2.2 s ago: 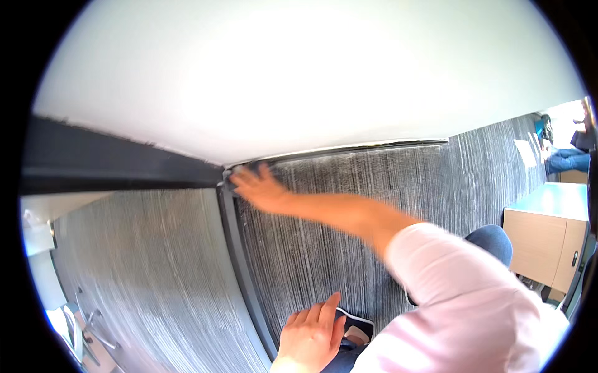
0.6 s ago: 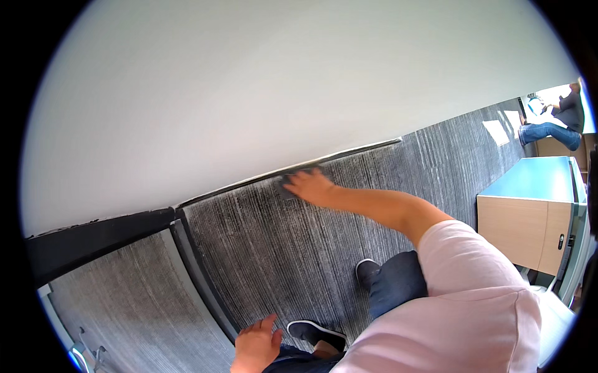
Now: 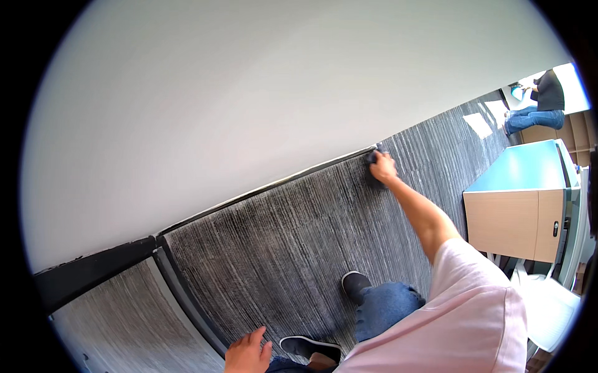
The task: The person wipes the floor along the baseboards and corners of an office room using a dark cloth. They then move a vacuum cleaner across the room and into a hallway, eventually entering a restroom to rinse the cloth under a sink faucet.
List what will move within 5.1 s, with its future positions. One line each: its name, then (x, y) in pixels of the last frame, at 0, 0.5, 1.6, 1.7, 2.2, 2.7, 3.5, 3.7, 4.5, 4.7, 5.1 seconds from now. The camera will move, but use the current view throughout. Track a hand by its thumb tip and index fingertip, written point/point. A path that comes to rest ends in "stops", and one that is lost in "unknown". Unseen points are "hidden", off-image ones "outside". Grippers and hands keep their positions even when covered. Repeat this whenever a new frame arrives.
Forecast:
dark gray cloth: (375, 158) (285, 210) (251, 350) (295, 360) hidden (581, 258) (479, 122) (384, 107) (358, 101) (348, 117) (322, 99)
left hand: (268, 345)/(261, 329) (277, 344)/(270, 325) (328, 359)/(332, 348) (308, 372)/(327, 352) outside unknown
right hand: (373, 165)/(377, 154) (273, 211)/(274, 198) (255, 335)/(246, 341) (292, 352)/(285, 362) unknown

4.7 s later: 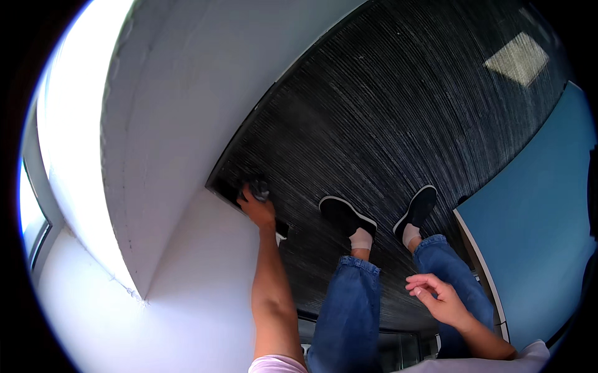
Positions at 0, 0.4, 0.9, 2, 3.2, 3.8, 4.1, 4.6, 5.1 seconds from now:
dark gray cloth: (258, 190) (223, 199) (275, 91) hidden hidden hidden hidden hidden hidden
left hand: (267, 199)/(249, 182) (226, 189)/(223, 190) (288, 83)/(270, 96) unknown
right hand: (418, 289)/(412, 277) (406, 295)/(399, 285) (413, 288)/(408, 275) unknown

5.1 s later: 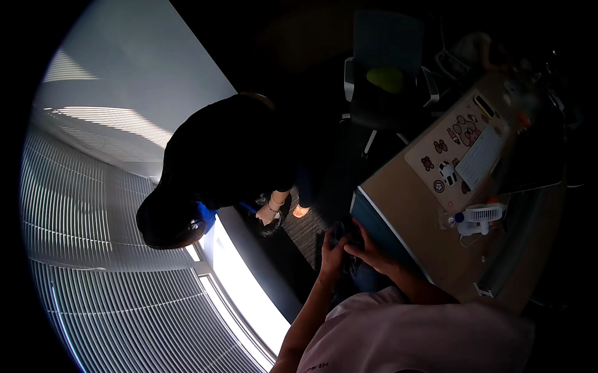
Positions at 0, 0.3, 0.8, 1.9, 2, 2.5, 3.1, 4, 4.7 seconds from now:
dark gray cloth: (345, 235) (355, 169) (333, 112) (325, 69) (326, 76) (325, 86) (308, 95) (281, 99) (261, 121)
left hand: (346, 235)/(339, 225) (364, 180)/(339, 152) (320, 108)/(317, 102) (269, 93)/(271, 93) (271, 100)/(272, 101) (278, 105)/(278, 106) (273, 102)/(273, 103) (270, 110)/(270, 111) (295, 124)/(293, 127)
right hand: (346, 248)/(356, 221) (353, 173)/(357, 159) (345, 106)/(338, 108) (321, 64)/(330, 67) (322, 73)/(329, 74) (325, 87)/(329, 83) (310, 97)/(308, 92) (283, 101)/(282, 95) (263, 123)/(259, 120)

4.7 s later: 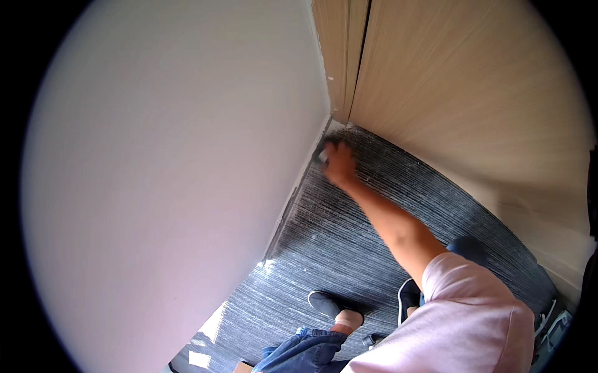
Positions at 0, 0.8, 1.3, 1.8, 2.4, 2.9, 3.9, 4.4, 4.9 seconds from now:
dark gray cloth: (329, 152) (328, 139) (310, 184) (312, 161) (306, 202) (313, 184) (322, 165) (325, 177) (333, 165)
left hand: outside/(259, 372) outside outside outside outside outside outside outside outside
right hand: (324, 165)/(329, 147) (330, 142)/(337, 121) (315, 192)/(308, 174) (309, 166)/(319, 146) (314, 197)/(320, 178) (311, 197)/(314, 179) (322, 163)/(326, 143) (326, 169)/(326, 152) (331, 157)/(331, 139)

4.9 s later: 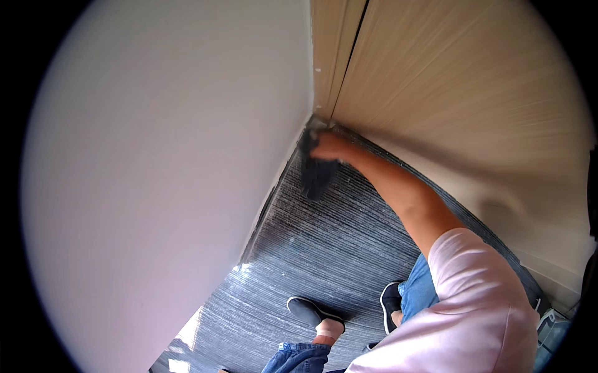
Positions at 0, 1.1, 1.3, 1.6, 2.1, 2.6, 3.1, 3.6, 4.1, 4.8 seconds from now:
dark gray cloth: (315, 164) (318, 156) (314, 167) (314, 156) (303, 183) (328, 147) (331, 140) (334, 142) (336, 157) (338, 155)
right hand: (314, 156)/(313, 137) (314, 146)/(317, 123) (311, 162)/(308, 142) (316, 160)/(321, 129) (305, 187)/(299, 169) (331, 151)/(332, 129) (332, 149)/(333, 128) (337, 148)/(338, 130) (340, 166)/(340, 144) (500, 207)/(502, 193)

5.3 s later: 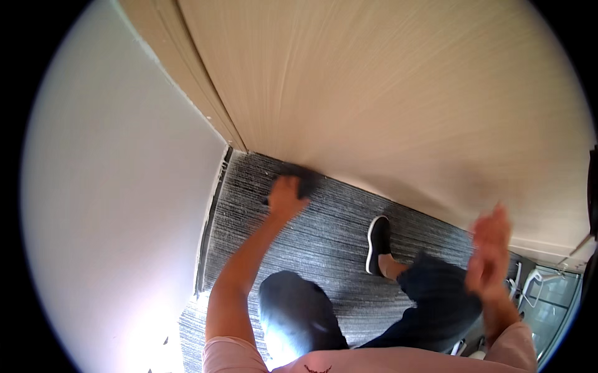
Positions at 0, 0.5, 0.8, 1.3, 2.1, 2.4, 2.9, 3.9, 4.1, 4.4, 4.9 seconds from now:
dark gray cloth: (295, 184) (310, 188) (242, 165) (239, 178) (231, 196) (237, 189) (230, 236) (236, 205) (234, 183) (230, 231) (224, 270)
left hand: (310, 201)/(299, 180) (307, 189)/(312, 175) (263, 176)/(252, 156) (259, 172)/(259, 154) (247, 186)/(236, 170) (250, 167)/(235, 151) (234, 219)/(220, 212) (241, 201)/(237, 182) (251, 167)/(244, 153) (235, 218)/(228, 208) (227, 256)/(218, 243)
right hand: (465, 253)/(465, 243) (414, 278)/(404, 261) (412, 282)/(401, 261) (400, 290)/(386, 269) (406, 295)/(391, 273) (401, 304)/(387, 285) (410, 290)/(395, 267) (401, 303)/(387, 282) (401, 300)/(383, 280) (392, 290)/(374, 273) (294, 203)/(293, 194)

